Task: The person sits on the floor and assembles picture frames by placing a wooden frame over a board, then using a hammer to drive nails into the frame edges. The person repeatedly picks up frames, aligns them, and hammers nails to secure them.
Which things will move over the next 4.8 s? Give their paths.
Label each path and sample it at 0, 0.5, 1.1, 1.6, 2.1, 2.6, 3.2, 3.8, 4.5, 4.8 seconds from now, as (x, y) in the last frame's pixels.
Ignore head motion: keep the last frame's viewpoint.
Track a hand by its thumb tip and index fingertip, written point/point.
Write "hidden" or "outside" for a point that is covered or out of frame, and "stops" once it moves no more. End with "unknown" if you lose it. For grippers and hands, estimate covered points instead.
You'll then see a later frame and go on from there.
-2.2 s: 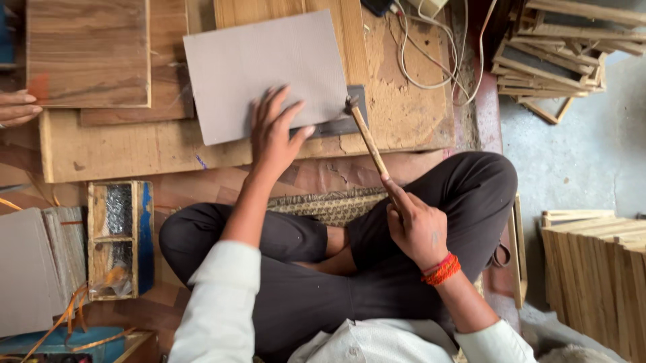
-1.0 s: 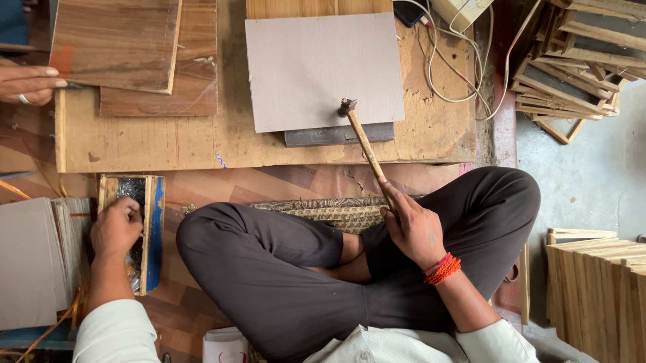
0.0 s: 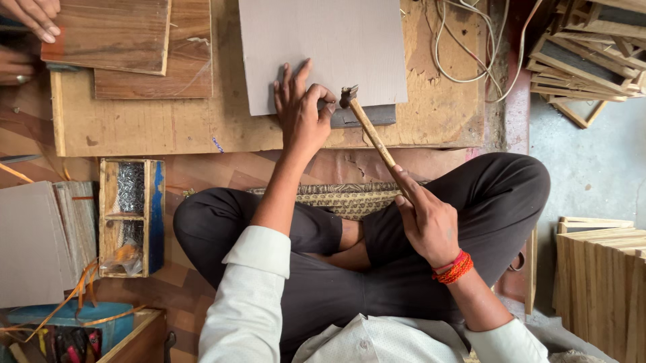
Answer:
wooden-handled hammer: (380, 146) (378, 145) (419, 155) (342, 212) (329, 225) (329, 225) (329, 225) (323, 221) (374, 162) (396, 154)
wooden frame with grey backing: (323, 50) (323, 50) (323, 50) (323, 50) (317, 51) (301, 55) (298, 49) (290, 41) stops
left hand: (331, 105)/(325, 103) (333, 103)/(326, 103) (321, 108)/(322, 77) (313, 118)/(331, 112) (254, 133)/(232, 120) (257, 111)/(253, 101) (259, 121)/(246, 102) (141, 206)/(141, 193) (141, 155)/(130, 153) (277, 115)/(274, 112)
right hand: (398, 197)/(398, 167) (398, 195)/(400, 164) (414, 195)/(419, 172) (364, 253)/(356, 217) (393, 106)/(403, 85) (377, 114)/(374, 111) (320, 164)/(311, 141) (329, 260)/(317, 254) (379, 230)/(369, 204) (402, 225)/(413, 182)

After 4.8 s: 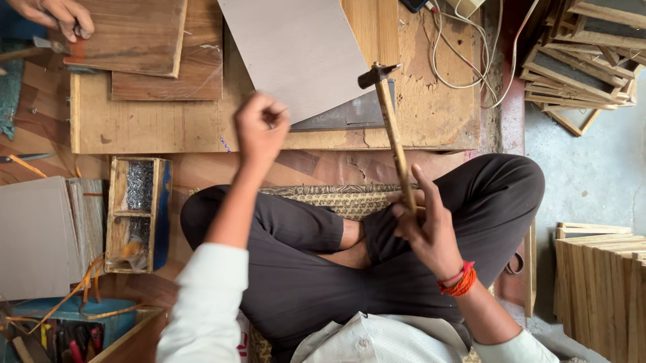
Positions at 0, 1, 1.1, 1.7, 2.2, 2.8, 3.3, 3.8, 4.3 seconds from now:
wooden-handled hammer: (396, 146) (372, 135) (374, 131) (373, 129) (371, 132) (359, 199) (348, 218) stops
wooden frame with grey backing: (295, 45) (295, 45) (295, 45) (295, 45) (295, 45) (297, 48) (301, 47) (411, 156) (434, 147)
left hand: (283, 110)/(280, 105) (329, 104)/(324, 102) (329, 105)/(325, 102) (321, 114)/(313, 65) (322, 114)/(309, 63) (318, 114)/(329, 107) (287, 117)/(283, 118) (306, 145)/(312, 134) (334, 142)/(334, 132)
right hand: (401, 212)/(412, 170) (398, 180)/(398, 155) (402, 184)/(400, 156) (400, 182)/(399, 157) (397, 187)/(397, 164) (375, 248)/(373, 215) (360, 235)/(356, 209) (504, 192)/(465, 172) (500, 222)/(503, 208)

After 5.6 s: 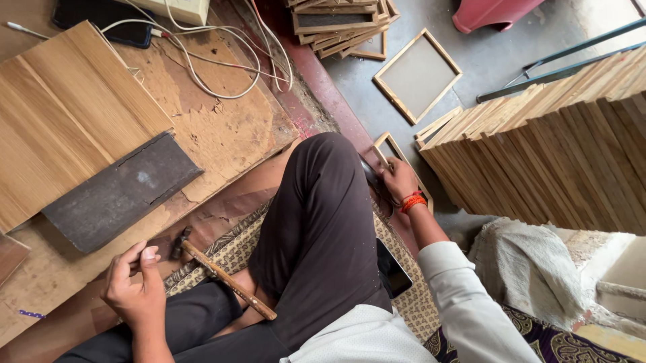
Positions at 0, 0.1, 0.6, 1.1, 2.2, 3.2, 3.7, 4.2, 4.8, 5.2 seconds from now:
open wooden frame: (402, 173) (399, 159) (190, 183) (121, 249) (30, 184) (61, 159) (47, 166) stops
left hand: (147, 248)/(146, 247) (148, 250)/(145, 248) (46, 243)/(74, 205) outside/(21, 280) (14, 283)/(6, 263) outside outside outside (90, 273)/(80, 266) (10, 264)/outside
right hand: (379, 165)/(383, 158) (387, 156)/(390, 148) (251, 263)/(210, 259) (274, 175)/(259, 149) (182, 139)/(172, 118) (184, 175)/(170, 150) (158, 218)/(129, 199) (145, 290)/(113, 282) (91, 254)/(66, 203) (159, 153)/(138, 114)

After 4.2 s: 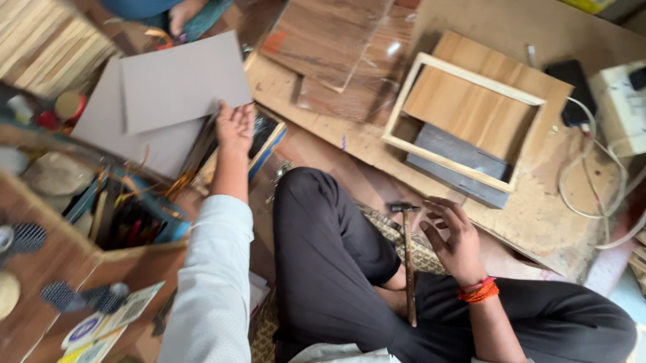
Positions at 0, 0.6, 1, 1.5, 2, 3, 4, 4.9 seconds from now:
open wooden frame: (464, 122) (464, 122) (464, 122) (453, 116) (451, 113) (455, 112) (448, 110) (447, 110)
grey backing board: (186, 82) (411, 96) (479, 119) (469, 110) (465, 109) (463, 107) (456, 106) (449, 104)
left hand: (221, 91)/(234, 93) (423, 185)/(422, 176) (394, 132)/(387, 108) (382, 132)/(382, 121) (380, 132)/(379, 122) (383, 129)/(383, 123) (380, 131)/(379, 124) (255, 143)/(256, 137)
right hand: (423, 225)/(425, 203) (455, 187)/(480, 156) (513, 186)/(542, 161) (497, 187)/(498, 180) (498, 187)/(501, 179) (495, 183)/(501, 180) (498, 184)/(500, 177) (498, 183)/(493, 176)

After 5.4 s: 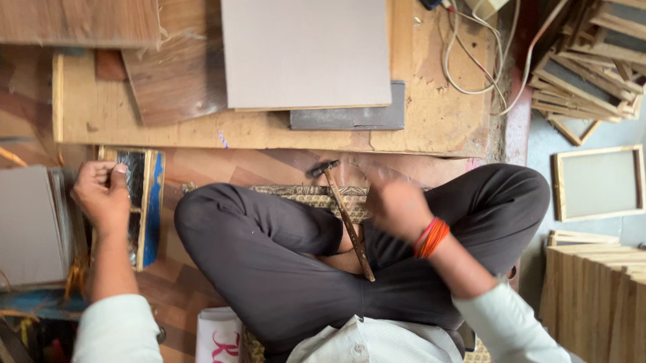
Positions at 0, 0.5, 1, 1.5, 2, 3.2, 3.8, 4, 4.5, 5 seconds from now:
wooden-handled hammer: (347, 222) (379, 209) (404, 147) (445, 151) (414, 145) (355, 140) (357, 136) (356, 138) stops
open wooden frame: (308, 48) hidden hidden hidden hidden (353, 44) hidden hidden hidden hidden
grey backing board: (307, 45) (312, 46) (309, 45) (309, 45) (309, 45) (353, 41) (345, 45) stops
left hand: (122, 160)/(120, 161) (378, 94)/(377, 88) (371, 100)/(370, 93) (366, 98)/(375, 83) (358, 99)/(380, 70) (294, 107)/(294, 101) (132, 185)/(130, 175) (128, 177)/(128, 174) (193, 125)/(187, 113) (305, 103)/(296, 100)
right hand: (364, 203)/(368, 178) (398, 274)/(404, 219) (428, 205)/(432, 170) (449, 199)/(466, 177) (433, 206)/(434, 177) (375, 200)/(373, 167) (362, 189)/(362, 157) (361, 190)/(360, 159) (366, 195)/(363, 161) (372, 193)/(368, 160)

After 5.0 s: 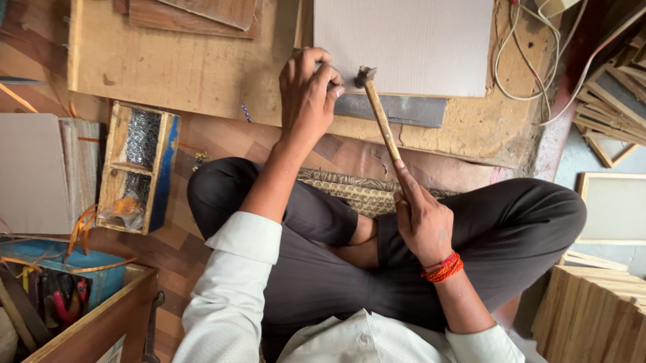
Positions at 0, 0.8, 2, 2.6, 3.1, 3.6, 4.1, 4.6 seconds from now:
wooden-handled hammer: (388, 137) (394, 136) (422, 147) (442, 141) (445, 144) (455, 147) (469, 157) (464, 154)
left hand: (342, 89)/(334, 84) (337, 82)/(330, 81) (267, 103)/(270, 83) (144, 149)/(142, 148) (398, 94)/(397, 94) (407, 95)/(402, 91) (391, 92)/(415, 65) (390, 90)/(415, 45)
right hand: (400, 195)/(402, 161) (410, 206)/(418, 179) (433, 206)/(436, 171) (439, 198)/(451, 160) (439, 203)/(461, 166) (456, 216)/(472, 183) (459, 218)/(478, 192) (458, 228)/(476, 202)

